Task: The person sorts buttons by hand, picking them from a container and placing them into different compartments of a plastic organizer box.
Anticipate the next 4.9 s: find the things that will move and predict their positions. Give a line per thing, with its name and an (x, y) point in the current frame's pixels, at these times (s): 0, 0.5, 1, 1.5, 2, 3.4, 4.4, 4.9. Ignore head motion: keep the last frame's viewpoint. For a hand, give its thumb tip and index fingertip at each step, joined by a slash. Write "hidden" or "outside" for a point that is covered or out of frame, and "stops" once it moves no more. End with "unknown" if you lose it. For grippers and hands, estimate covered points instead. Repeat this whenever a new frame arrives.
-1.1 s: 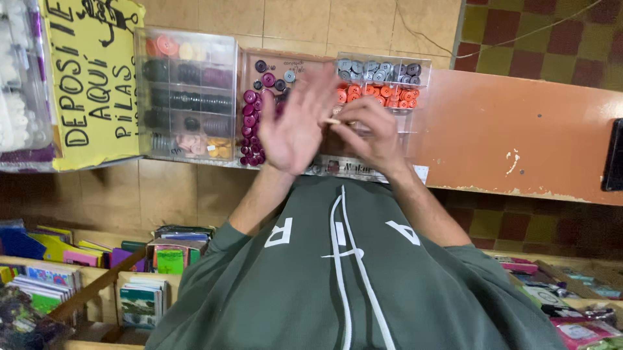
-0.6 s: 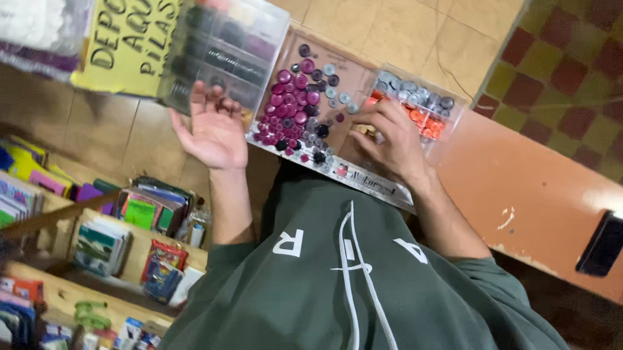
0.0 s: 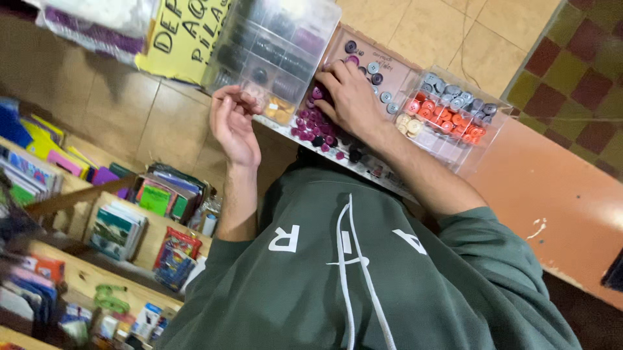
bunch of large purple buttons: hidden hidden (329, 71) (333, 62) (330, 53) (298, 56) (306, 53) (312, 53)
left hand: (229, 101)/(238, 90) (280, 74)/(285, 68) (323, 70)/(324, 64) (332, 64)/(328, 57) (322, 53)/(321, 49) (290, 29)/(309, 31) (307, 27)/(315, 37) (307, 31)/(322, 30)
right hand: (315, 100)/(319, 73) (326, 93)/(325, 85) (323, 83)/(333, 58) (332, 67)/(339, 52) (342, 60)/(343, 46) (328, 88)/(336, 68) (344, 80)/(365, 55) (346, 77)/(356, 67)

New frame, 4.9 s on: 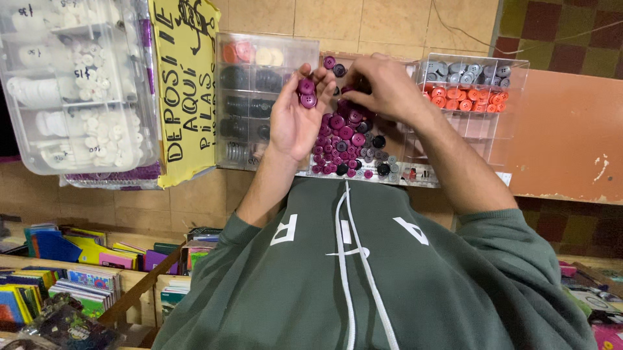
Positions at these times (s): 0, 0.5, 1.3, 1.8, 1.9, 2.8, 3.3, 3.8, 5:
bunch of large purple buttons: (308, 93) (333, 99) (326, 104) (297, 123) (301, 130) (327, 134) (314, 116) (328, 122) (307, 119)
left hand: (295, 75)/(309, 69) (322, 84)/(334, 72) (319, 85)/(331, 81) (294, 108)/(298, 104) (303, 116)/(300, 109) (314, 113)/(326, 114) (305, 91)/(318, 95) (328, 98)/(336, 104) (301, 92)/(313, 106)
right hand: (345, 98)/(351, 85) (332, 94)/(349, 89) (356, 84)/(363, 65) (337, 134)/(338, 111) (336, 132)/(338, 111) (372, 117)/(380, 111) (368, 115)/(378, 102) (364, 113)/(373, 104) (347, 126)/(350, 109)

